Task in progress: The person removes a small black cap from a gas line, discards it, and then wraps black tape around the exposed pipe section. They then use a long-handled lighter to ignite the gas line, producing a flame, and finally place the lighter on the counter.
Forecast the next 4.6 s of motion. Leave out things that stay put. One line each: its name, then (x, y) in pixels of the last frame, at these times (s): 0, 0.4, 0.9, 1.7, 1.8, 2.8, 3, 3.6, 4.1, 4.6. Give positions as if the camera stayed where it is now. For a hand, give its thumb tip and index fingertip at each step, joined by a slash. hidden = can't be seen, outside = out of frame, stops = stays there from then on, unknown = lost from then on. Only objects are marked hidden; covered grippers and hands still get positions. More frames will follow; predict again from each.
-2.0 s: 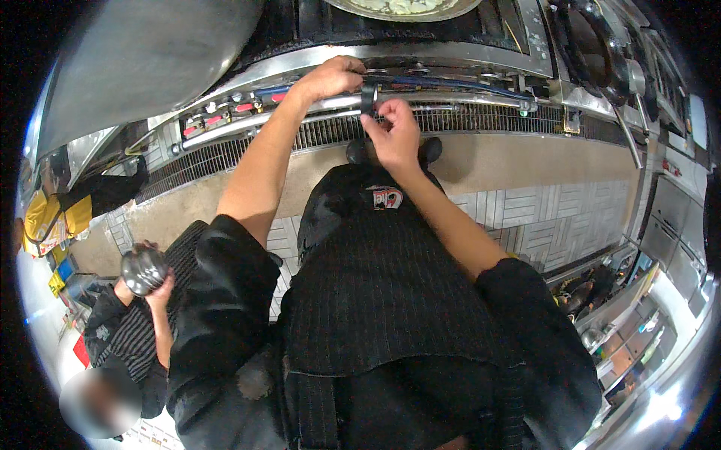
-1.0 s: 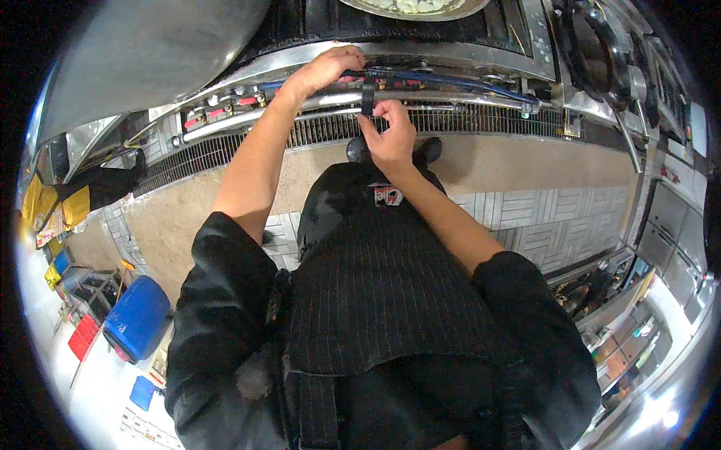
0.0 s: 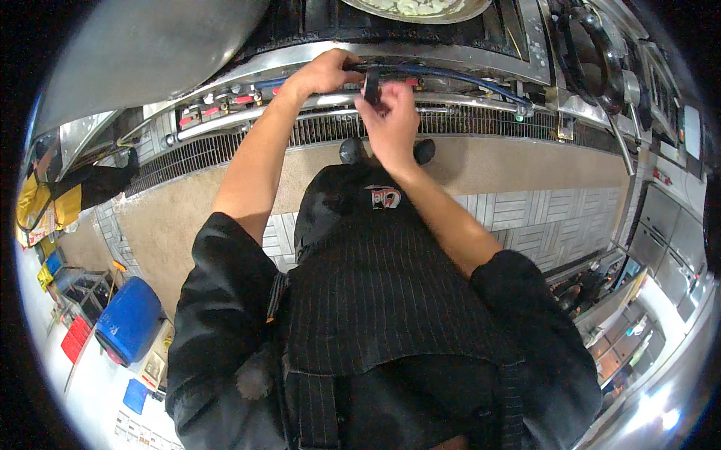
roll of black tape: (371, 88) (363, 67) (353, 44) (360, 59) (358, 59) (360, 61) (357, 60) (357, 63) (350, 72) (355, 92)
gas torch with blue hose: (428, 71) (424, 78) (433, 70) (443, 71) (443, 71) (441, 71) (434, 70) (441, 79) (433, 72) (427, 72)
left hand: (360, 79)/(362, 68) (369, 87)/(354, 70) (358, 89)/(360, 74) (363, 85)/(351, 72) (361, 85)/(351, 74) (358, 88)/(350, 79) (346, 76)/(352, 66) (356, 84)/(345, 66) (348, 73)/(351, 64) (358, 76)/(351, 66)
right hand: (358, 99)/(379, 85) (386, 92)/(390, 83) (347, 61)/(362, 44) (344, 55)/(361, 51) (345, 52)/(361, 47) (346, 56)/(361, 47) (350, 77)/(371, 61) (373, 70)/(385, 63) (350, 89)/(370, 72) (355, 85)/(360, 78)

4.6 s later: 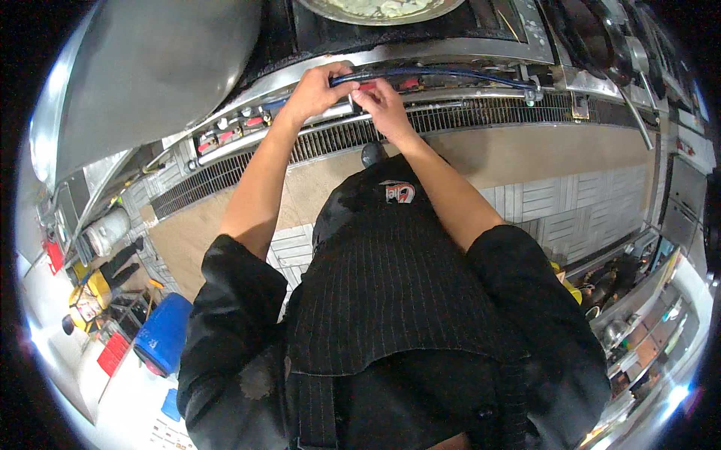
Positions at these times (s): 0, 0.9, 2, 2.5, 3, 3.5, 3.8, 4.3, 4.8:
roll of black tape: (356, 101) (359, 107) (364, 101) (357, 121) (361, 124) (382, 147) (404, 138) (445, 103) (445, 93)
gas torch with blue hose: (422, 71) (426, 80) (430, 75) (427, 89) (430, 91) (431, 80) (442, 82) (419, 78) (411, 77)
left hand: (355, 86)/(348, 77) (365, 92)/(364, 84) (371, 86)/(359, 84) (371, 103)/(363, 97) (371, 105)/(365, 97) (366, 98)/(356, 95) (374, 93)/(374, 80) (370, 98)/(361, 94) (374, 88)/(368, 76)
right hand: (355, 95)/(359, 87) (366, 97)/(364, 101) (368, 89)/(367, 96) (368, 107)/(361, 108) (360, 113)/(357, 114) (377, 129)/(382, 130) (417, 121)/(408, 124) (465, 80)/(451, 79) (450, 71)/(442, 70)

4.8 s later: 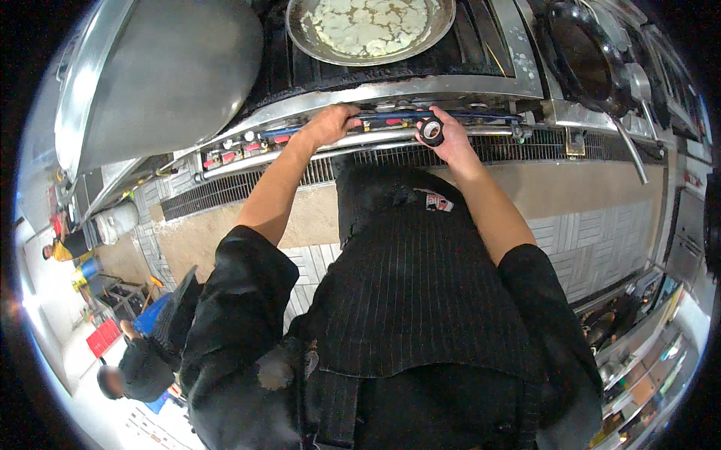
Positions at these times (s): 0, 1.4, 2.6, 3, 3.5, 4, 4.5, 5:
roll of black tape: (430, 130) (487, 138) (247, 366) (248, 370) (267, 420) outside outside hidden
left hand: (359, 124)/(356, 112) (407, 153)/(383, 140) (257, 363)/(239, 364) (245, 366)/(247, 366) (264, 417)/(271, 421) outside outside (264, 377)/(268, 375)
right hand: (436, 109)/(429, 107) (484, 107)/(471, 122) (217, 337)/(219, 332) (210, 294)/(212, 291) (217, 367)/(219, 365) (199, 297)/(200, 294) (211, 313)/(212, 310) (211, 321)/(211, 317)

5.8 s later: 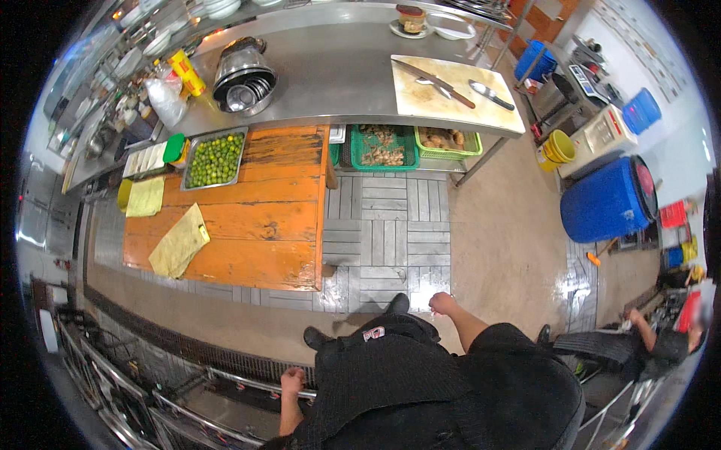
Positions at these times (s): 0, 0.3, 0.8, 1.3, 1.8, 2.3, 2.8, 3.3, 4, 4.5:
gas torch with blue hose: hidden hidden (206, 432) (206, 432) (206, 432) (206, 432) (210, 432) outside (143, 434) (144, 419)
small yellow lighter: (204, 233) (204, 233) (204, 233) (204, 233) (164, 315) (146, 374) (161, 392) (133, 397) (131, 412) (113, 415)
left hand: (302, 368)/(301, 369) (263, 382)/(264, 382) (226, 364)/(228, 363) (246, 406)/(251, 406) (201, 389)/(206, 390) (232, 415)/(240, 416) (276, 410)/(283, 410) (299, 445)/(304, 445) (139, 435)/(139, 430) (130, 419)/(135, 413)
right hand: (433, 309)/(435, 306) (375, 301)/(377, 300) (291, 329)/(307, 324) (210, 229)/(212, 222) (212, 201)/(221, 203) (147, 380)/(152, 383) (158, 397)/(160, 397) (126, 402)/(127, 402) (141, 413)/(139, 413) (110, 416)/(117, 420)

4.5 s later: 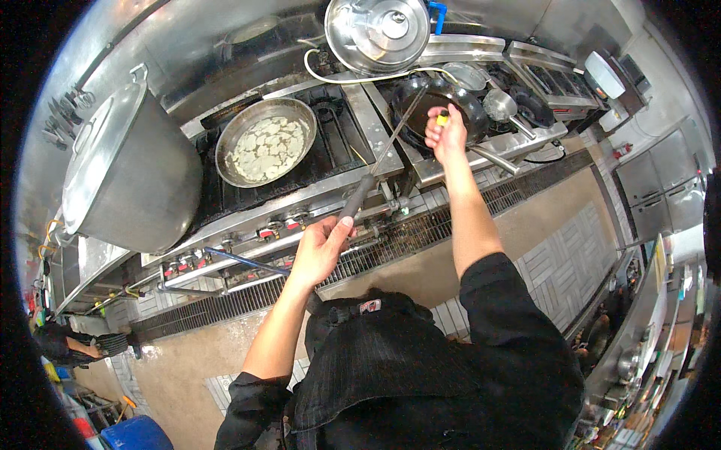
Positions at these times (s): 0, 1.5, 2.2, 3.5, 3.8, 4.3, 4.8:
gas torch with blue hose: (344, 219) (335, 231) (260, 267) (238, 263) (231, 257) (228, 259) (224, 259)
left hand: (350, 219)/(351, 236) (353, 245)/(344, 220) (286, 272)/(286, 268) (283, 261)/(286, 254) (265, 259)/(260, 246) (256, 264)/(252, 252) (253, 265)/(252, 252)
right hand: (451, 105)/(432, 113) (381, 173)/(383, 158) (387, 182)/(393, 161) (412, 181)/(417, 160) (421, 186)/(432, 159) (428, 206)/(437, 174) (429, 210)/(438, 178)

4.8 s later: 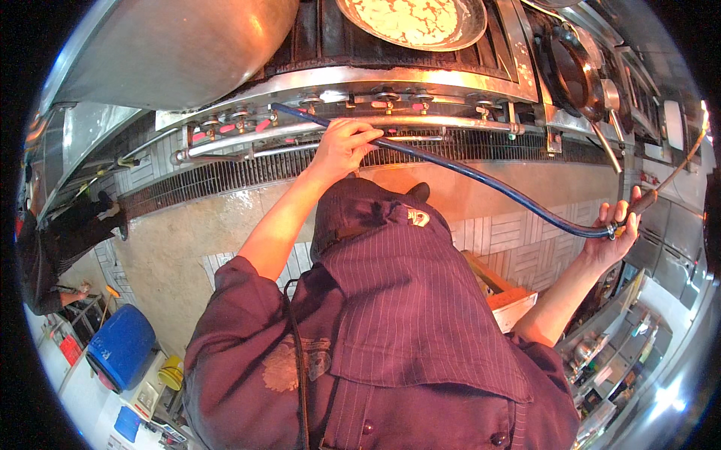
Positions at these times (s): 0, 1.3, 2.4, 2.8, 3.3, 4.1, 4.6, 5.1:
gas torch with blue hose: (473, 173) (455, 172) (456, 174) (454, 169) (460, 169) (464, 161) (461, 164) (463, 168)
left hand: (373, 147)/(382, 132) (349, 106)/(365, 128) (357, 111)/(368, 123) (269, 126)/(261, 117) (257, 119)/(257, 113) (383, 134)/(394, 129) (382, 135)/(390, 135) (381, 155)/(386, 153)
right hand: (633, 216)/(634, 188) (617, 218)/(618, 194) (616, 220)/(620, 194) (614, 216)/(615, 195) (618, 216)/(619, 193) (614, 209)/(611, 192) (599, 211)/(595, 202) (595, 214)/(592, 205)

